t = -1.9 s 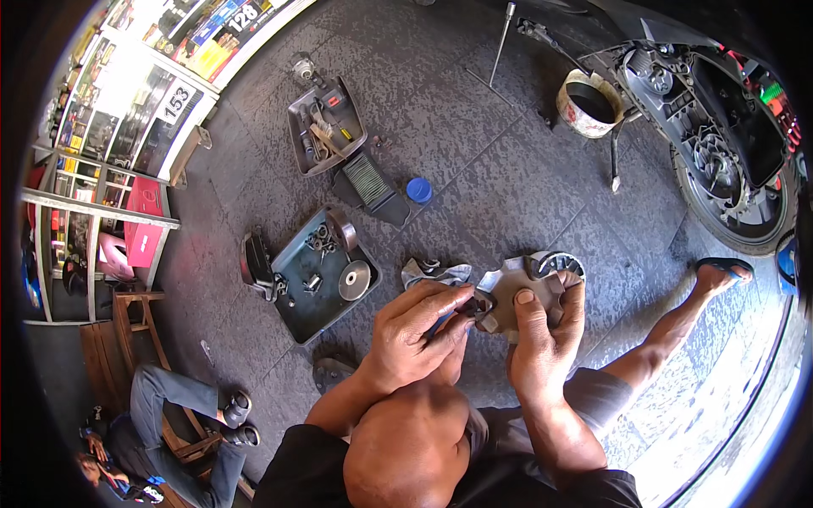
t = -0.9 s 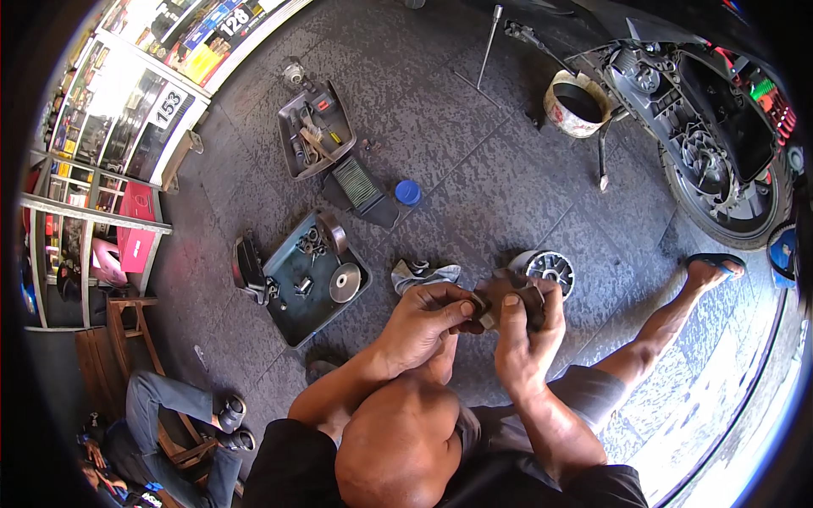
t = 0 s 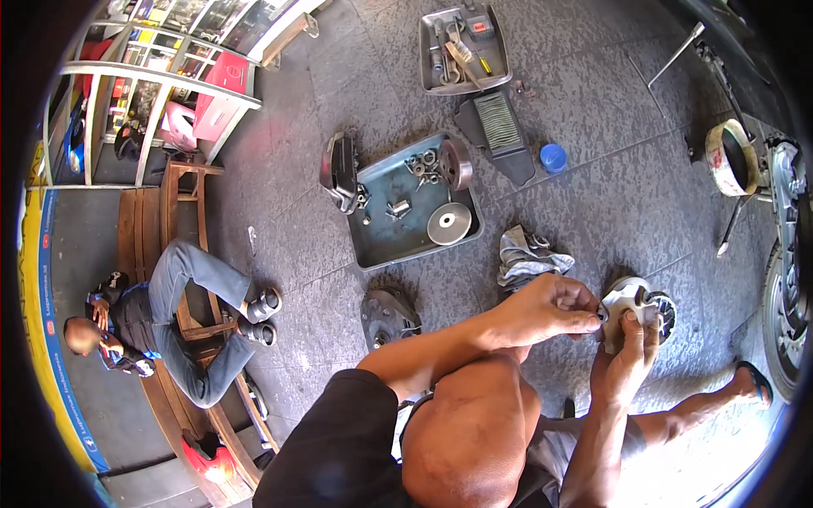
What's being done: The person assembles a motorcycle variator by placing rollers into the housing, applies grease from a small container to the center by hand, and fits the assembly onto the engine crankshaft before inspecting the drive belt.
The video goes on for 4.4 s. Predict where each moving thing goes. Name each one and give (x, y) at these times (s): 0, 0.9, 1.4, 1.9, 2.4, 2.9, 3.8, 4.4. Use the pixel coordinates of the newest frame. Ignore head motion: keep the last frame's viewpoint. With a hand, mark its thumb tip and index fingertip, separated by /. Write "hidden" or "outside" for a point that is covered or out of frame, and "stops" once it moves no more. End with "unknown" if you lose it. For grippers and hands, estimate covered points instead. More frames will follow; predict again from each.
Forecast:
notched metal ramp plate: (628, 315) (594, 325) (596, 321) (602, 307) (609, 278) (623, 300) (616, 296) (606, 312)
black plastic slide piece: hidden hidden hidden hidden (535, 242) (559, 282) (575, 319) (585, 338)
left hand: (597, 320)/(600, 315) (388, 191)/(364, 192) (382, 209)/(379, 202) (432, 203)/(434, 191) (529, 254)/(535, 224) (557, 293)/(561, 264) (575, 335)/(577, 279) (580, 355)/(607, 271)
right hand: (636, 315)/(642, 298) (602, 319)/(610, 303) (605, 317)/(612, 298) (615, 306)/(614, 285) (620, 287)/(628, 260) (630, 302)/(646, 280) (616, 300)/(637, 282) (621, 322)/(626, 295)

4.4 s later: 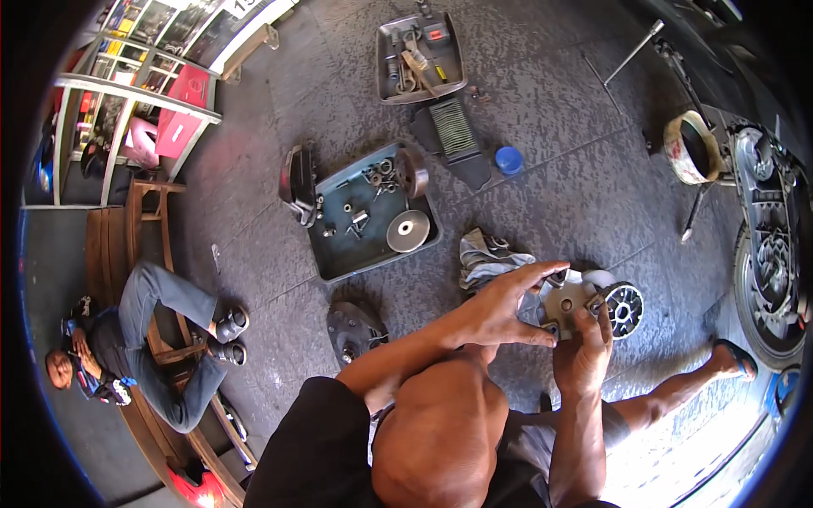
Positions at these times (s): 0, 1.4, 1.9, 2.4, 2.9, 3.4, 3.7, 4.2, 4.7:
notched metal ramp plate: (568, 304) (487, 262) stops
handful of variator rollers: (319, 208) (319, 208) (374, 230) (456, 263) (545, 300) (531, 330) (531, 328) (522, 313) (516, 258)
left hand: (547, 348)/(565, 264) (481, 278)/(467, 257) (341, 236)/(322, 229) (435, 244)/(429, 234) (345, 212)/(315, 218) (343, 190)/(314, 202) (344, 194)/(329, 198) (383, 206)/(393, 209) (501, 235)/(531, 225)
right hand: (584, 311)/(586, 285) (518, 267)/(518, 261) (549, 303)/(549, 303) (519, 266)/(504, 276) (555, 273)/(552, 295) (539, 305)/(537, 327) (538, 303)/(537, 325) (531, 288)/(524, 308) (535, 238)/(530, 235)

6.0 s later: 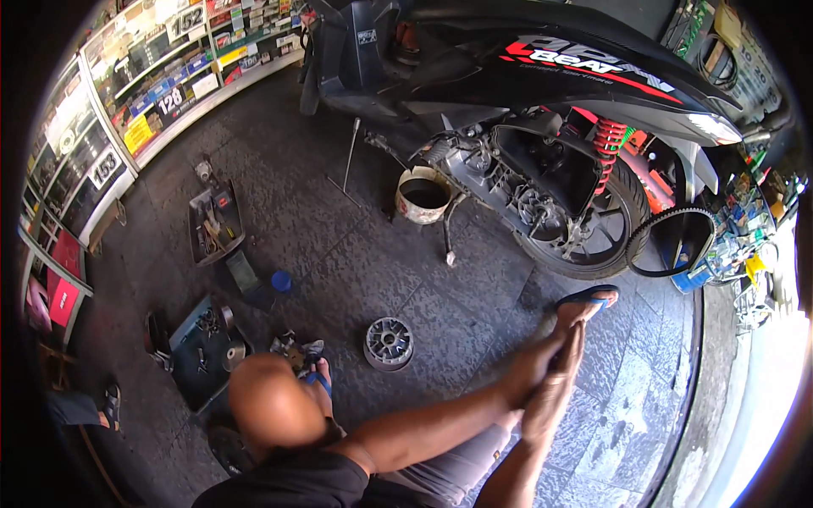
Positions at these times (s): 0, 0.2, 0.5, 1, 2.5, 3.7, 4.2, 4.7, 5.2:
handful of variator rollers: hidden hidden hidden hidden (304, 281) (384, 281) (370, 282) (353, 282) (356, 280)
left hand: (568, 339)/(596, 322) (580, 344)/(588, 314) (525, 357)/(552, 321) (488, 307)/(518, 292) (291, 258)/(296, 255) (375, 265)/(391, 260) (360, 267)/(368, 264) (343, 267)/(349, 266) (345, 266)/(355, 262)
right hand: (575, 357)/(584, 323) (599, 342)/(597, 314) (500, 363)/(533, 319) (482, 337)/(494, 303) (413, 353)/(416, 347) (397, 298)/(408, 287) (394, 303)/(399, 296) (417, 351)/(419, 342) (417, 346)/(419, 337)

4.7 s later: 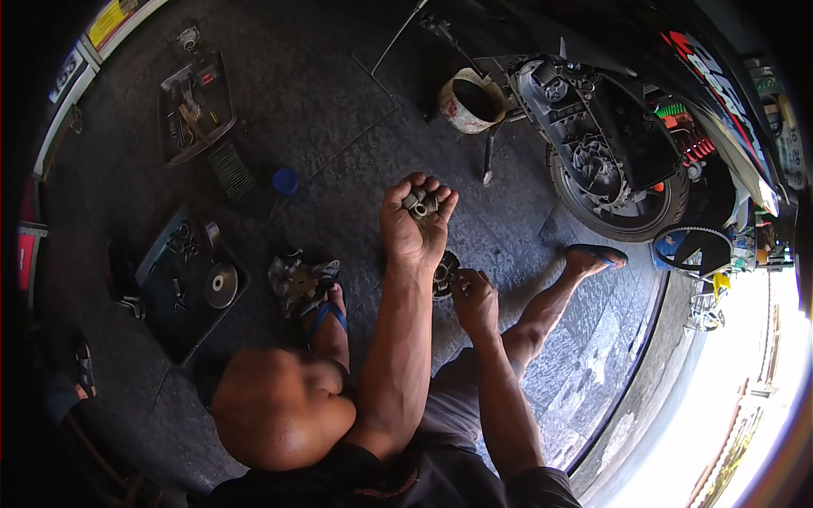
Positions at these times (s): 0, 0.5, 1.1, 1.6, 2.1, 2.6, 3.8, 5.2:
handful of variator rollers: (420, 203) (427, 203) (438, 201) (389, 199) (415, 194) (389, 192) (431, 204) (448, 213)
left hand: (407, 181)/(418, 181) (412, 180)/(430, 179) (425, 182)/(447, 177) (371, 181)/(382, 184) (404, 176)/(425, 173) (380, 173)/(394, 172) (427, 180)/(454, 169) (434, 182)/(463, 175)
right hand: (457, 282)/(460, 273) (462, 279)/(464, 268) (464, 213)/(470, 204) (443, 257)/(450, 255) (454, 220)/(462, 208) (449, 224)/(454, 212) (456, 214)/(462, 191) (457, 224)/(464, 207)

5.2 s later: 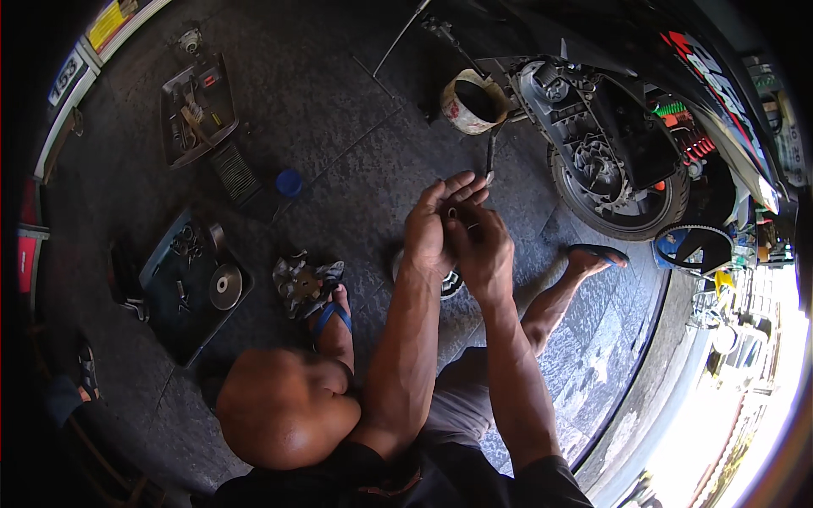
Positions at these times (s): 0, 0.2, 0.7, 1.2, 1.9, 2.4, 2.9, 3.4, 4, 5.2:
notched metal ramp plate: (306, 284) (306, 284) (306, 284) (306, 284) (306, 284) (306, 284) hidden hidden (410, 267) (408, 356)
left hand: (439, 183)/(467, 177) (456, 184)/(480, 180) (423, 175)/(440, 172) (422, 176)/(436, 173) (535, 30)/(526, 47) (594, 55)/(558, 45) (302, 273)/(286, 260) (286, 263)/(278, 247) (383, 221)/(425, 241) (430, 301)/(428, 348)
right hand: (461, 224)/(468, 208) (460, 222)/(463, 207) (461, 254)/(468, 250) (462, 254)/(466, 255) (492, 294)/(487, 309) (487, 299)/(481, 312) (632, 361)/(590, 422) (648, 369)/(599, 445) (432, 328)/(449, 302) (436, 367)/(424, 352)

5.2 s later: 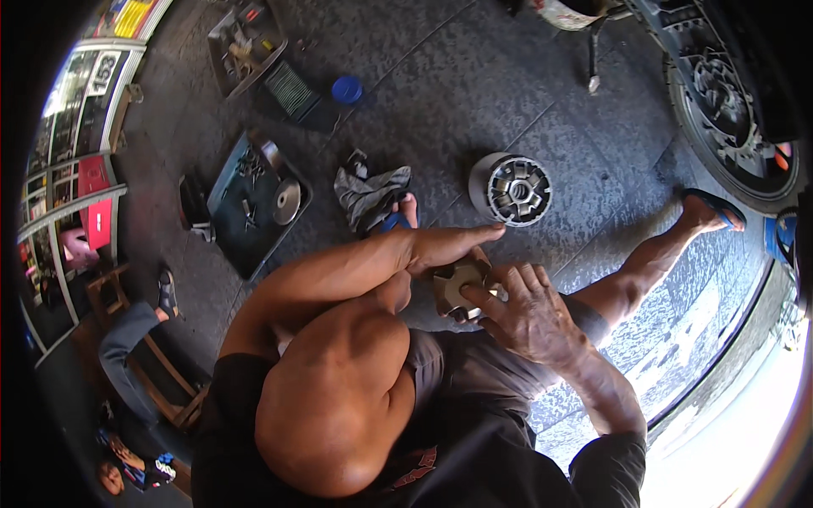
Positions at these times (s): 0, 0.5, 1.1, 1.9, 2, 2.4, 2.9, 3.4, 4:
notched metal ramp plate: (462, 290) (465, 291) (483, 273) (516, 215) (518, 207) (517, 203) stops
left hand: (500, 225)/(493, 282) (491, 216)/(492, 285) (501, 227)/(503, 247) (476, 181)/(465, 195) (480, 177)/(473, 183) (488, 190)/(490, 178) (494, 185)/(493, 181) stops
right hand: (490, 310)/(477, 290) (482, 320)/(484, 288) (493, 309)/(495, 269) (511, 251)/(525, 214) (513, 243)/(526, 208) (518, 236)/(528, 203) (520, 237)/(530, 205) (521, 233)/(531, 202) (523, 232)/(530, 198)

